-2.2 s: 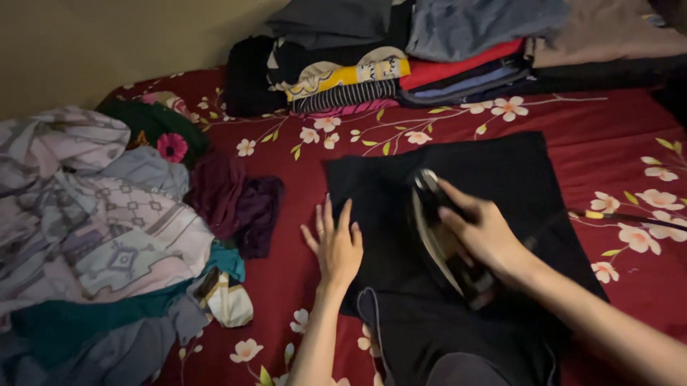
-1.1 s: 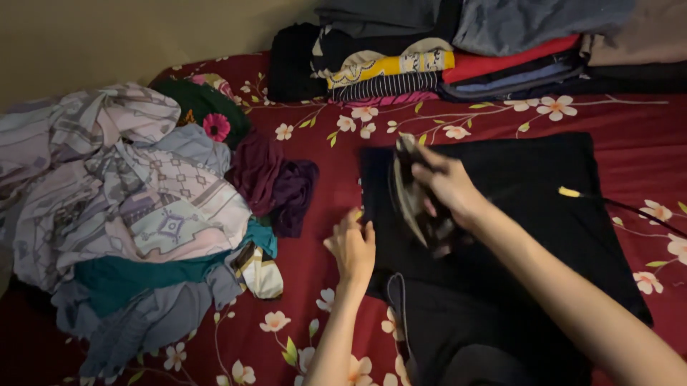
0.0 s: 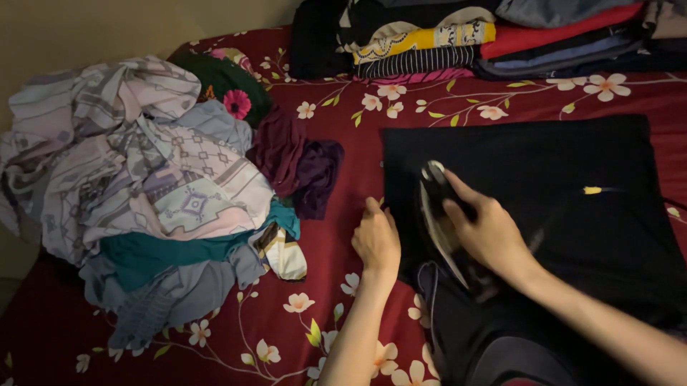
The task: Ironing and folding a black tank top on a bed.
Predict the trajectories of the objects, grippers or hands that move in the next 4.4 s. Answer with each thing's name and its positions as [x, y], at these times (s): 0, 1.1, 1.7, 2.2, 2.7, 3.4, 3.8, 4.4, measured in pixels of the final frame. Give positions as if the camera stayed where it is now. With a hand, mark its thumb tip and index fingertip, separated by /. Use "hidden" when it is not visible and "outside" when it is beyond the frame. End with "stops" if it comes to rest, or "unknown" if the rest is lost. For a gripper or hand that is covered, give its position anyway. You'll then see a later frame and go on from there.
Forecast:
black clothes iron: [456, 233] [456, 173] [510, 204] [552, 258] [559, 169] [642, 181] [657, 217] [638, 165]
left hand: [386, 208]/[375, 208] [424, 215]/[405, 186] [428, 223]/[407, 193] stops
right hand: [449, 205]/[448, 170] [450, 143]/[449, 108] [509, 182]/[507, 143] [547, 238]/[545, 192] [550, 132]/[551, 98] [645, 147]/[655, 110] [658, 189]/[667, 144] [645, 123]/[654, 87]

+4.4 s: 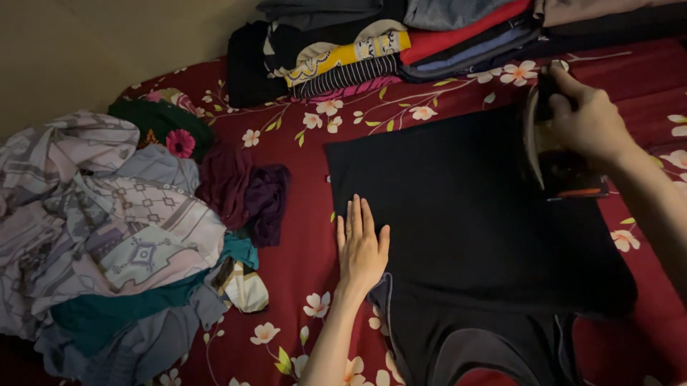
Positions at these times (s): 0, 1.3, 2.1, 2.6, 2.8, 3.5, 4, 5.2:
black clothes iron: [560, 139] [500, 242] [452, 246] [423, 209] [430, 264] [414, 243] [429, 200] [585, 239]
left hand: [386, 226]/[362, 202] [388, 227]/[364, 200] [385, 227]/[362, 202] [370, 227]/[348, 206] [357, 233]/[336, 207] [348, 233]/[328, 210] [376, 229]/[371, 194] [401, 226]/[386, 196]
right hand: [558, 101]/[559, 67] [482, 210]/[470, 183] [434, 226]/[428, 179] [411, 184]/[408, 149] [412, 235]/[406, 196] [395, 221]/[381, 187] [417, 168]/[417, 136] [578, 200]/[570, 158]

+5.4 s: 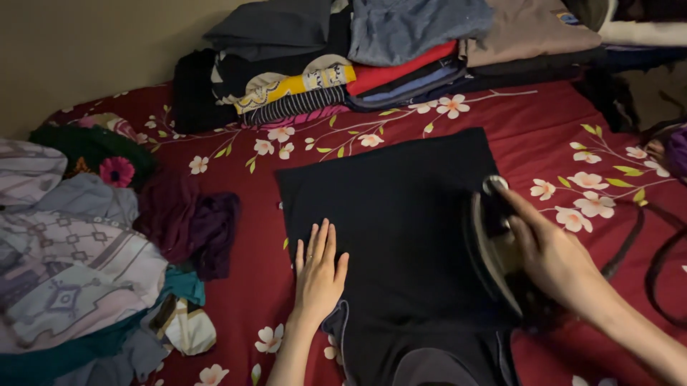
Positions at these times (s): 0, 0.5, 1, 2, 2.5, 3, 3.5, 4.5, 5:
black clothes iron: [515, 257] [492, 179] [502, 211] [488, 183] [510, 228] [488, 162] [495, 247] [436, 247] [410, 206]
right hand: [515, 223]/[507, 186] [486, 142]/[482, 113] [496, 182]/[488, 152] [481, 146]/[474, 121] [506, 187]/[492, 155] [482, 123]/[480, 101] [485, 207]/[470, 177] [419, 211]/[407, 184] [403, 173]/[396, 146]

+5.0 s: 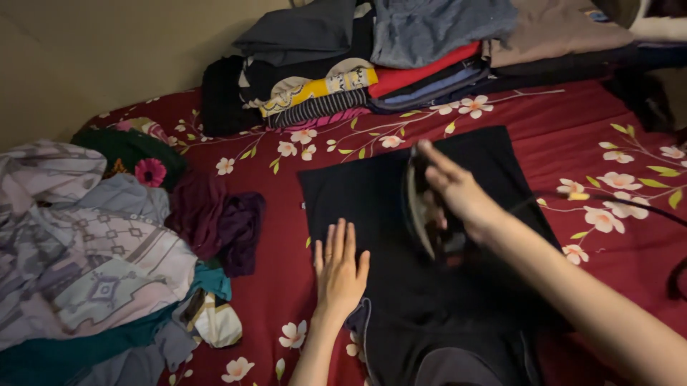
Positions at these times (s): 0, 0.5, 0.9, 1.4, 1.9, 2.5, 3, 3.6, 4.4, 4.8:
black clothes iron: [435, 206] [408, 225] [402, 219] [369, 229] [376, 252] [343, 208] [380, 266] [377, 247] [395, 205] [463, 268]
left hand: [366, 252]/[348, 224] [361, 251]/[337, 225] [340, 244]/[316, 225] [331, 248]/[306, 230] [321, 244]/[309, 245] [320, 243]/[308, 246] [318, 246]/[308, 245] [316, 245]/[306, 244] [358, 248]/[336, 225] [357, 250]/[334, 226]
right hand: [428, 172]/[421, 145] [396, 193]/[382, 165] [394, 186]/[383, 159] [356, 197]/[338, 175] [354, 216]/[340, 192] [326, 177]/[317, 156] [363, 233]/[350, 207] [355, 215]/[343, 190] [381, 172]/[370, 146] [454, 231]/[440, 196]

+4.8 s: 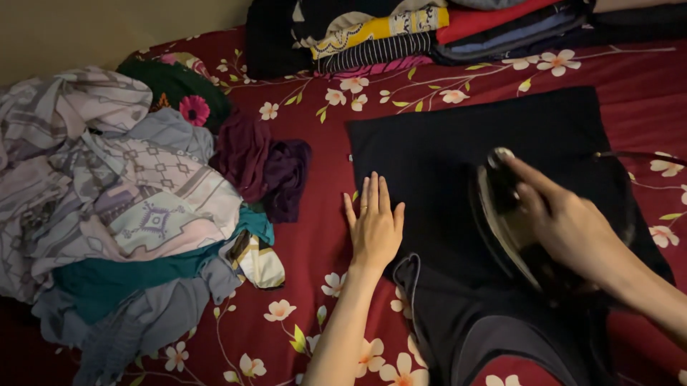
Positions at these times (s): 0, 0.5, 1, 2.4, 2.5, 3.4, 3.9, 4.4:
black clothes iron: [526, 231] [517, 145] [602, 203] [621, 169] [634, 209] [594, 231] [530, 137] [520, 220]
left hand: [402, 205]/[379, 178] [401, 204]/[379, 179] [399, 205]/[378, 179] [395, 203]/[373, 179] [391, 201]/[368, 179] [357, 199]/[335, 181] [393, 206]/[379, 180] [366, 202]/[342, 185]
right hand: [523, 189]/[510, 150] [507, 101]/[500, 73] [608, 169]/[602, 138] [623, 120]/[613, 91] [633, 163]/[620, 123] [588, 188]/[578, 147] [521, 92]/[517, 66] [496, 176]/[485, 144]

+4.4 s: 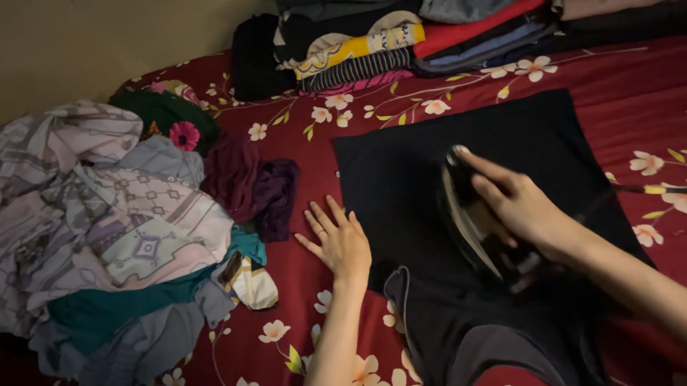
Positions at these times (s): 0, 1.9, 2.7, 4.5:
black clothes iron: [486, 223] [676, 177] stops
black tank top: [483, 225] [483, 225] [449, 181] [433, 144]
left hand: [351, 214]/[327, 198] [372, 252]/[374, 247] [367, 186]/[372, 182] [285, 217]/[280, 214]
right hand: [469, 181]/[457, 151] [631, 217]/[577, 190] [512, 151]/[509, 140] unknown

